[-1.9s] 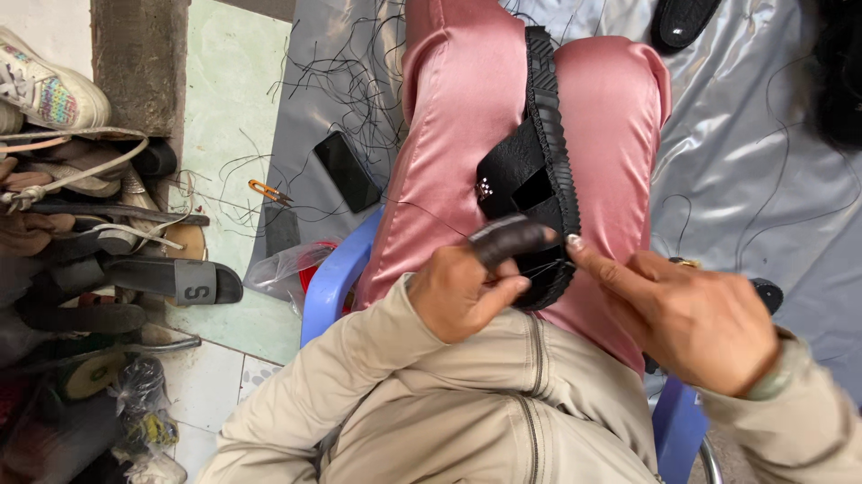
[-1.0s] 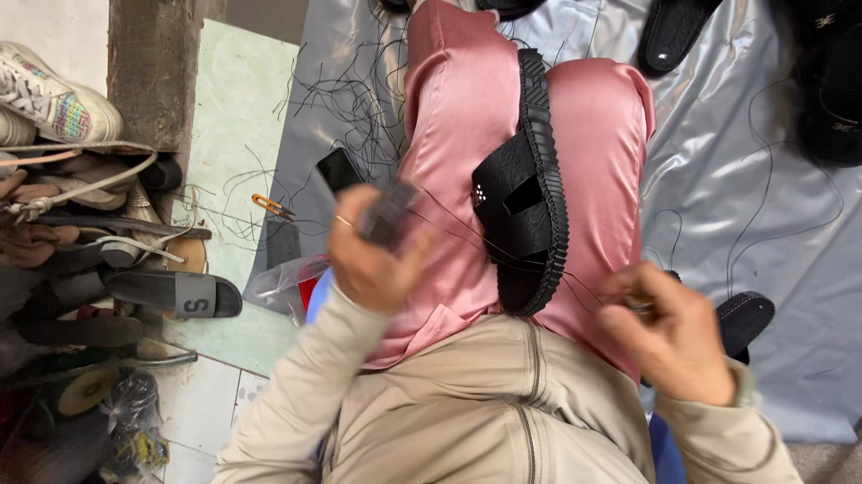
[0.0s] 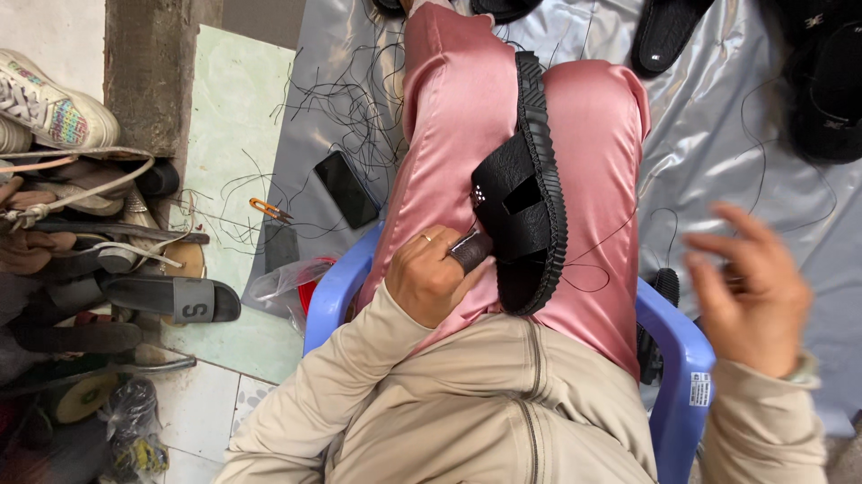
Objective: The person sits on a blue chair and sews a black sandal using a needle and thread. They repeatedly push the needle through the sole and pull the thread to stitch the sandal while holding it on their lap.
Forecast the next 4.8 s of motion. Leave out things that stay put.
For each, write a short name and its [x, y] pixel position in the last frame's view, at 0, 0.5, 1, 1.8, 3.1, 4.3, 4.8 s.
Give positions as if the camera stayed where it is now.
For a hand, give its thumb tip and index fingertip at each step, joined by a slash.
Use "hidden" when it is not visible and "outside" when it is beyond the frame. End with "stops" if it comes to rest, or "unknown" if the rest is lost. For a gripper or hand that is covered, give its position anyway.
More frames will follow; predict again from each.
wooden-handled stitching awl: [734, 280] [661, 275] [638, 293] [593, 272] [582, 269] [677, 301] [646, 315]
black sewing thread: [587, 269] [475, 251] [467, 240] [467, 250] [425, 238] [600, 274] [480, 250]
left hand: [493, 262]/[484, 243] [339, 202]/[331, 201] [377, 150]/[371, 180] [408, 263]/[417, 257] [515, 325]/[517, 314] [552, 268]/[537, 253] [428, 209]/[418, 176]
right hand: [692, 257]/[695, 239] [623, 255]/[623, 264] [644, 246]/[645, 282] [624, 298]/[580, 257] [587, 280]/[590, 272] [686, 322]/[648, 259] [660, 298]/[640, 317]

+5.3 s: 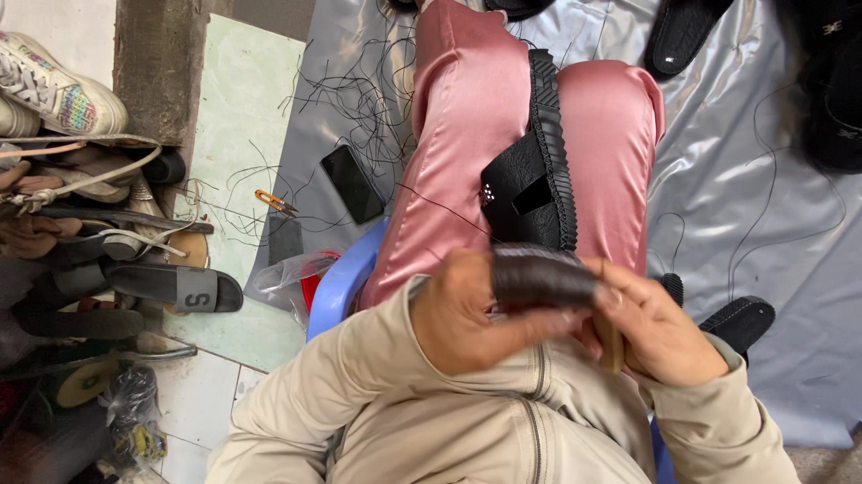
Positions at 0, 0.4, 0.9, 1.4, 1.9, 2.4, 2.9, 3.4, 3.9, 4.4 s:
wooden-handled stitching awl: [609, 336] [813, 259] [665, 270] [728, 298] [661, 281] [614, 270] [578, 261] [592, 261] hidden hidden
black sewing thread: [451, 212] [592, 264] [474, 237] [596, 263] [464, 239] [449, 239] [449, 239] [421, 239] [407, 258] [438, 243]
left hand: [565, 313]/[590, 284] [475, 263]/[471, 235] [351, 160]/[371, 191] [500, 209]/[488, 206] [352, 210]/[349, 197] [536, 342]/[538, 267] [534, 323]/[518, 292] [517, 303]/[520, 295] [519, 276]/[509, 218] [546, 283]/[547, 228]
right hand: [604, 298]/[557, 269] [768, 246]/[780, 206] [623, 257]/[627, 271] [678, 267]/[663, 299] [625, 287]/[590, 243] [644, 299]/[580, 246] [583, 281]/[580, 264] [597, 273]/[591, 250] [578, 258]/[572, 234] [642, 274]/[578, 232]

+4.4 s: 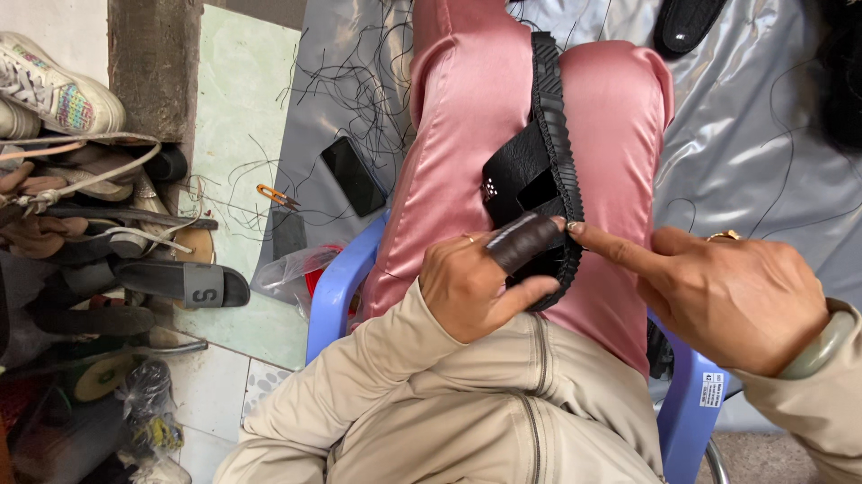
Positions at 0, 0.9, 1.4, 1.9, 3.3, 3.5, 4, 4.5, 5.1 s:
wooden-handled stitching awl: hidden [695, 300] [623, 358] [627, 325] [688, 240] [677, 233] [657, 235] [809, 273] [641, 275]
black sewing thread: [438, 239] [600, 274] [573, 288] [563, 301] [608, 234] [603, 230] [590, 234] [598, 247] [591, 261]
left hand: [548, 280]/[547, 224] [476, 271]/[453, 244] [559, 334]/[554, 321] [519, 350]/[534, 312] [477, 296]/[467, 274] [504, 323]/[516, 289] [492, 312]/[490, 324] [380, 239]/[374, 217] [545, 261]/[528, 197]
right hand: [648, 268]/[580, 227] [650, 303]/[661, 281] [630, 317]/[567, 253] [604, 311]/[568, 269] [647, 223]/[656, 251] [636, 216]/[650, 248] [617, 214]/[619, 243] [755, 248]/[762, 215] [611, 273]/[623, 277]

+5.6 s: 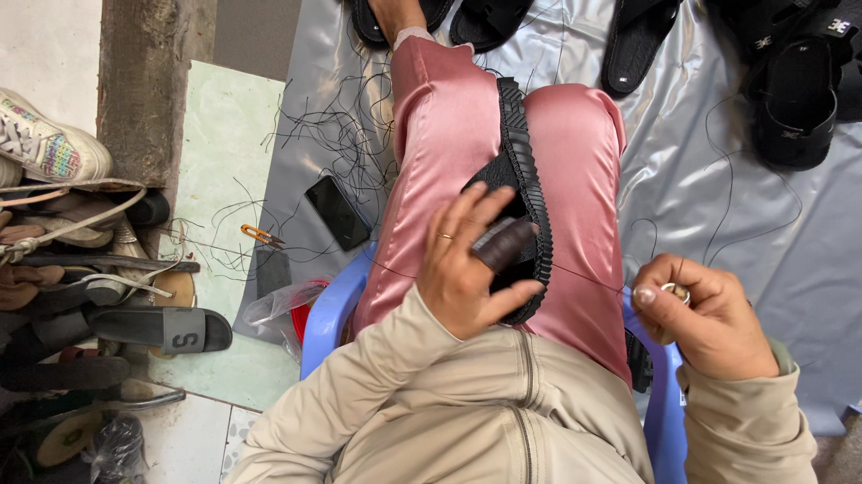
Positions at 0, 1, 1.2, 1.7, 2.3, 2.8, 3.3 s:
black slide sandal: [520, 202] [487, 218] [480, 219] [482, 216] [486, 211] [488, 230] [489, 225]
wooden-handled stitching awl: [671, 294] [491, 297] [484, 294] [487, 298] [501, 295] [522, 317] [516, 312]
black sewing thread: [586, 278] [391, 267] [391, 267] [391, 267] [391, 267] [383, 251] [399, 230]
left hand: [541, 283]/[530, 229] [454, 336]/[421, 347] [454, 335]/[421, 344] [459, 333]/[424, 340] [488, 341]/[448, 348] [441, 307]/[414, 292] [446, 297]/[457, 272]
right hand: [638, 291]/[640, 304] [505, 324]/[488, 282] [499, 323]/[482, 281] [502, 322]/[482, 284] [498, 311]/[486, 253] [508, 332]/[512, 272] [509, 323]/[507, 281]

